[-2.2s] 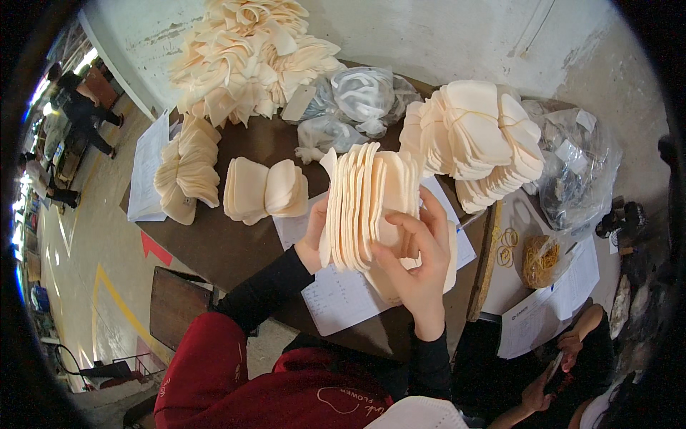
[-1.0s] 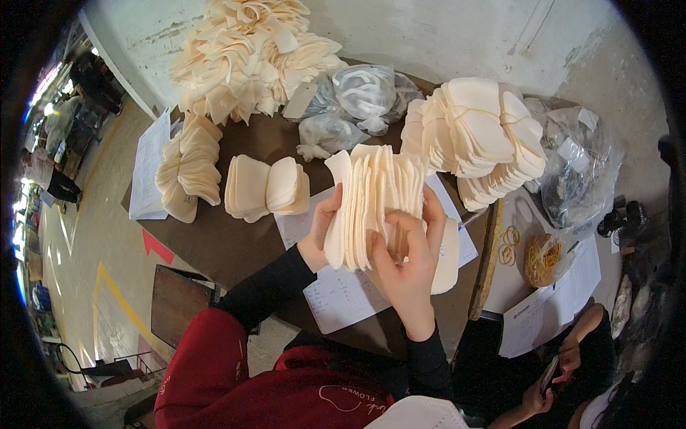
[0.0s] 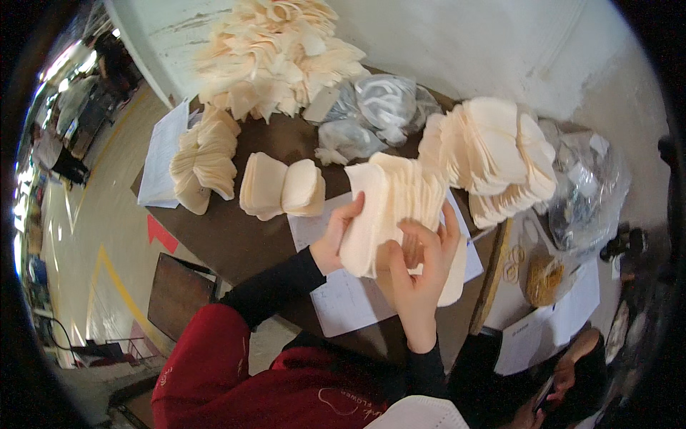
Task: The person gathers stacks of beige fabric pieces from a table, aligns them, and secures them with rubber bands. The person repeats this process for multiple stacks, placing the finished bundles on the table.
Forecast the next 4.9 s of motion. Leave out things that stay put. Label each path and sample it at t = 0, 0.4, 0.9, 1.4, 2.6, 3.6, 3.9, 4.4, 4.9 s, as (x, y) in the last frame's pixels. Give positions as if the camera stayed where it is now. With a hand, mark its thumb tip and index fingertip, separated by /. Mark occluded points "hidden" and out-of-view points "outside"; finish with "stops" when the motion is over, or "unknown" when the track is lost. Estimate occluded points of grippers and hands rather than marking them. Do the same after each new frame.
stack of beige fabric pieces: (391, 212) (415, 211) (398, 190) (367, 184) (422, 260) (411, 264) (389, 195) (394, 199) (394, 211)
left hand: (363, 190)/(401, 195) (406, 223)/(424, 214) (407, 233)/(416, 195) (353, 204)/(379, 188) (402, 266)/(418, 251) (411, 285)/(428, 238) (385, 209)/(389, 190) (388, 228)/(391, 192) (398, 241)/(411, 239)
right hand: (396, 244)/(401, 228) (421, 241)/(455, 215) (519, 251)/(544, 239) (503, 256)/(509, 242) (448, 247)/(449, 243) (409, 325)/(415, 219) (450, 347)/(457, 273) (378, 227)/(446, 166) (423, 213)/(436, 191)

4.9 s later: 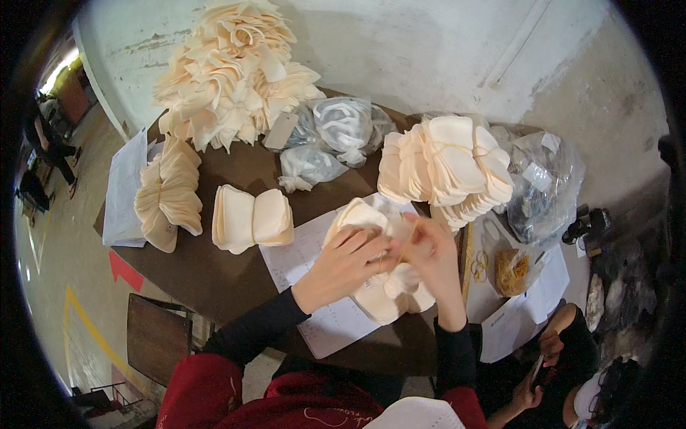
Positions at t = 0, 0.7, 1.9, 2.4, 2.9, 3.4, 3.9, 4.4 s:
stack of beige fabric pieces: (370, 238) (389, 217) (487, 176) stops
stack of beige fabric pieces: (253, 219) (253, 219) (271, 206) (298, 189) (318, 212) (333, 202) (339, 216) (320, 205)
yellow rubber band: (253, 219) (253, 219) (273, 206) (298, 189) (329, 205) (365, 224) (334, 258) hidden
left hand: (374, 266)/(387, 263) (373, 257)/(369, 211) (264, 203)/(249, 159) (284, 216)/(280, 155) (318, 220)/(312, 198) (349, 236)/(331, 204) (330, 225)/(330, 200) (285, 194)/(318, 187)
right hand: (397, 239)/(408, 217) (430, 247)/(431, 218) (486, 177)/(515, 153) (473, 224)/(508, 206) (348, 254)/(366, 206) (350, 265)/(351, 237) (351, 273)/(354, 267) (346, 273)/(342, 261)

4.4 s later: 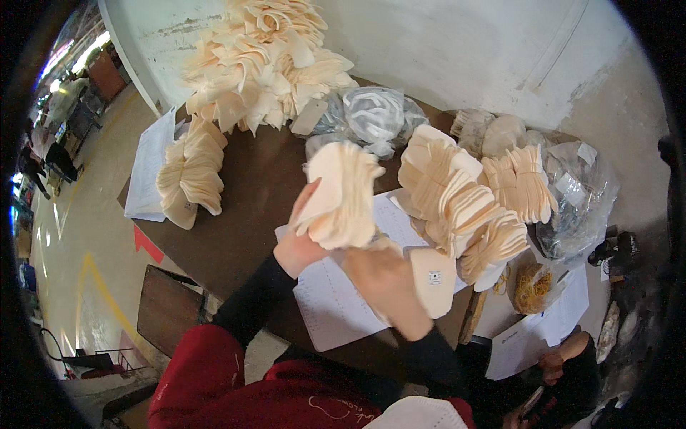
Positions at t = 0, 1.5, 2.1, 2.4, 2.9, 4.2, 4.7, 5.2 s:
stack of beige fabric pieces: (338, 196) (376, 210) (378, 213) (380, 222) (401, 241) (360, 228) (354, 235) (357, 234)
left hand: (304, 182)/(338, 177) (351, 208)/(379, 207) (352, 206)/(378, 207) (359, 214)/(378, 216) (382, 254)/(381, 219) (339, 224)/(374, 207) (341, 229)/(370, 214) (336, 233)/(363, 216)
right hand: (358, 268)/(354, 256) (392, 253)/(384, 223) (398, 251)/(396, 224) (454, 235)/(459, 217) (425, 226)/(447, 204) (381, 255)/(420, 208) (384, 253)/(435, 212) (375, 260)/(394, 228)

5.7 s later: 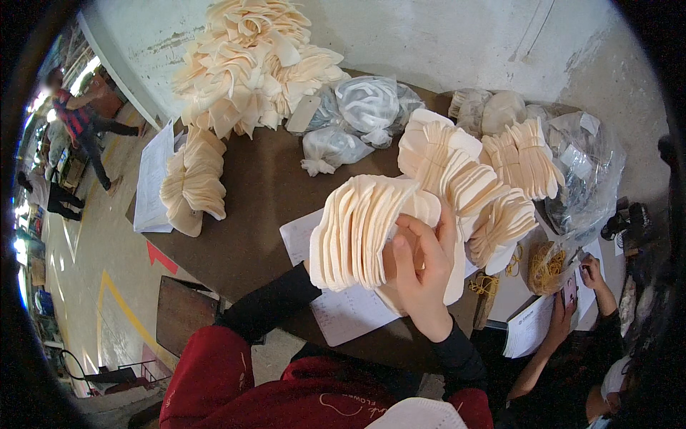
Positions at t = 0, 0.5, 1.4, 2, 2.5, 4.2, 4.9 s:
stack of beige fabric pieces: (370, 231) (375, 233) (377, 233) (381, 235) (385, 235) (305, 166) (369, 219)
right hand: (397, 239)/(401, 223) (396, 245)/(406, 232) (388, 248)/(401, 229) (390, 245)/(398, 229) (404, 246)/(399, 232) (396, 287)/(411, 271) (426, 240)/(437, 193)

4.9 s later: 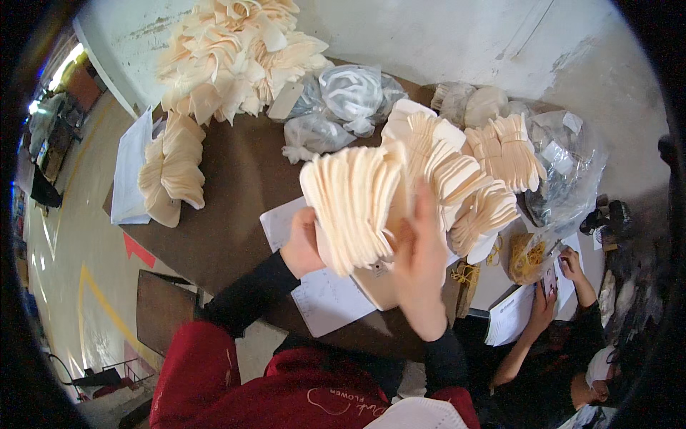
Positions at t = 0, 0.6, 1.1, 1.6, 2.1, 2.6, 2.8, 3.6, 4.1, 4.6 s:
stack of beige fabric pieces: (354, 207) (353, 215) (356, 215) (365, 224) (357, 231) (366, 237) (369, 239) (378, 243) stops
right hand: (411, 229)/(424, 182) (377, 244)/(394, 208) (383, 240)/(394, 218) (386, 241)/(405, 231) (379, 248)/(400, 237) (385, 250)/(398, 239) (383, 249)/(399, 240) (393, 253)/(404, 242) (381, 260)/(392, 253) (381, 251)/(370, 239)

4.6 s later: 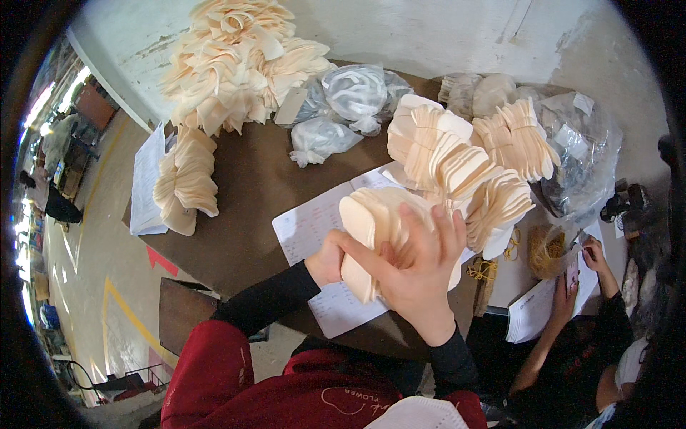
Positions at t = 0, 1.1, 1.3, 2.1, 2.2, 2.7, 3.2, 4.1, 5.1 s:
stack of beige fabric pieces: (388, 238) (375, 193) (373, 192) (335, 195) (322, 189) (316, 187) (340, 231) (384, 277) (344, 206)
yellow rubber band: hidden hidden hidden hidden hidden (518, 248) (452, 250) (431, 264) (342, 208)
left hand: (358, 246)/(390, 218) (360, 232)/(353, 179) (374, 229)/(351, 171) (321, 209)/(344, 197) (305, 201)/(327, 190) (324, 225)/(302, 189) (347, 254)/(336, 206) (355, 287)/(377, 251) (354, 233)/(324, 189)
right hand: (386, 249)/(372, 237) (377, 238)/(402, 199) (407, 233)/(415, 203) (420, 232)/(445, 193) (504, 239)/(520, 223) (521, 247)/(525, 243) (448, 265)/(482, 224) (420, 315)/(459, 202) (408, 261)/(454, 222)

